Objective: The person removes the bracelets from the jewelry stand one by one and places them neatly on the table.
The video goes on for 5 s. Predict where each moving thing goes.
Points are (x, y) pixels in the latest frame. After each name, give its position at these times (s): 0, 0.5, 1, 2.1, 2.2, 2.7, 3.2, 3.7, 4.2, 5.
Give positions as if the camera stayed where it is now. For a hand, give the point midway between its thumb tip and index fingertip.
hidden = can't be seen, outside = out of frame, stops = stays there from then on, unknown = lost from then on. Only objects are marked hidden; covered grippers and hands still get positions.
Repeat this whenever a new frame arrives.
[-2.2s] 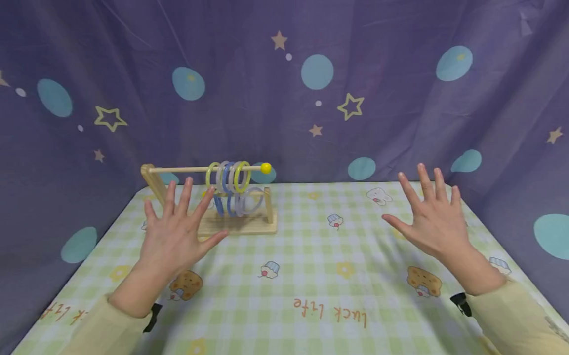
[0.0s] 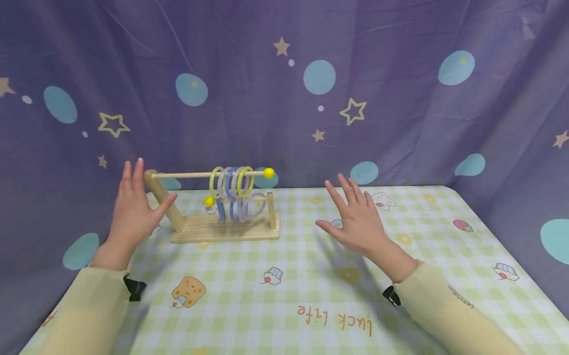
yellow bangle bracelet: (245, 182) (245, 182) (245, 182) (245, 182) (247, 181) (251, 182) (253, 183) (260, 180) (273, 169) (301, 175)
right hand: (316, 202) (288, 202) (260, 199) (236, 193) (238, 192) (243, 188) (253, 183) (261, 180) (275, 170) (303, 173)

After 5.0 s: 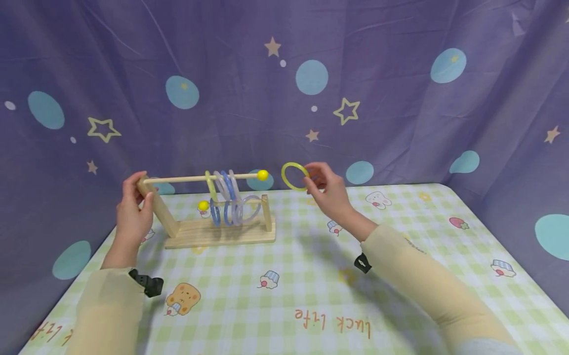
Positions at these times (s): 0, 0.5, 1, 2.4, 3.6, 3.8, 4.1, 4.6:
yellow bangle bracelet: (295, 177) (307, 199) (310, 210) (313, 223) stops
right hand: (298, 174) (307, 191) (309, 201) (313, 215) (291, 189) (286, 188) (276, 192) (253, 197)

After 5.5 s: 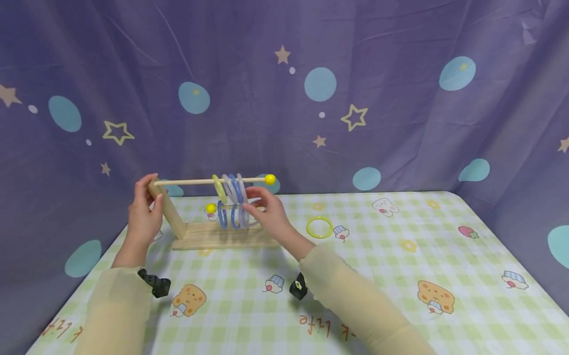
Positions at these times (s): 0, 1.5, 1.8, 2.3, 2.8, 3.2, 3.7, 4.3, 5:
pale lavender bangle bracelet: (243, 188) (261, 187) (264, 182) (277, 180) (298, 178) (315, 177) (324, 189) (342, 203) (350, 220)
right hand: (237, 198) (262, 190) (267, 187) (279, 183) (301, 181) (318, 180) (328, 184) (342, 195) (347, 208)

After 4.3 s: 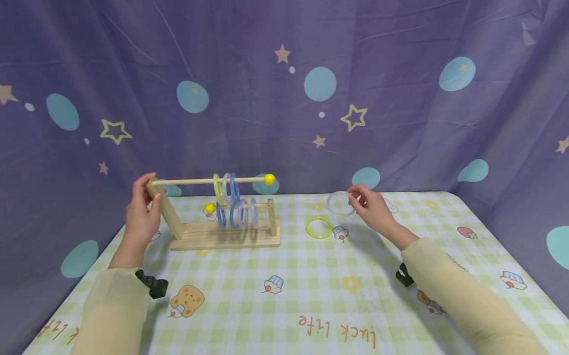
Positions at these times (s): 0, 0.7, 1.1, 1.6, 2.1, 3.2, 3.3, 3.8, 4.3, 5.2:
pale lavender bangle bracelet: (341, 203) (349, 220) (349, 221) (349, 226) (346, 228) stops
right hand: (341, 196) (346, 209) (347, 210) (344, 216) (341, 217) (332, 209) (327, 208) (299, 205) (273, 202) (241, 199)

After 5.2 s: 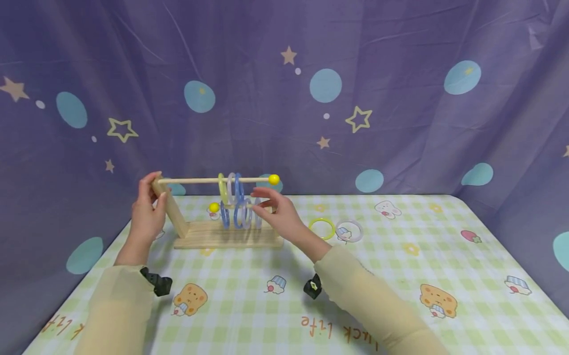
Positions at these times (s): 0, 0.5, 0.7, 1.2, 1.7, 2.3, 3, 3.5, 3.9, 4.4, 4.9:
blue bangle bracelet: (238, 187) (238, 187) (239, 188) (253, 189) (265, 187) (270, 188) (288, 180) (307, 181) (321, 190) (346, 200) (371, 212)
right hand: (245, 198) (232, 200) (233, 202) (243, 197) (257, 195) (271, 192) (290, 184) (311, 182) (325, 185) (349, 192) (370, 202)

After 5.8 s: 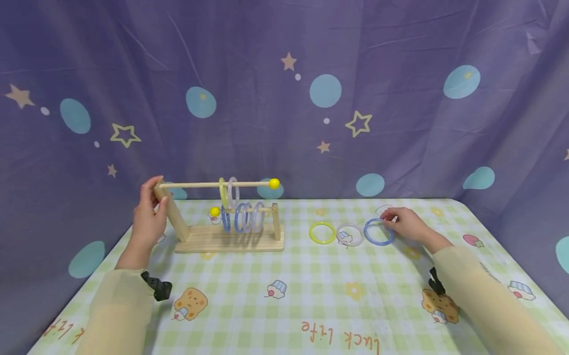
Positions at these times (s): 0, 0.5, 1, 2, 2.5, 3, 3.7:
right hand: (376, 222) (374, 226) (373, 224) (322, 211) (285, 209) (259, 205) (233, 206)

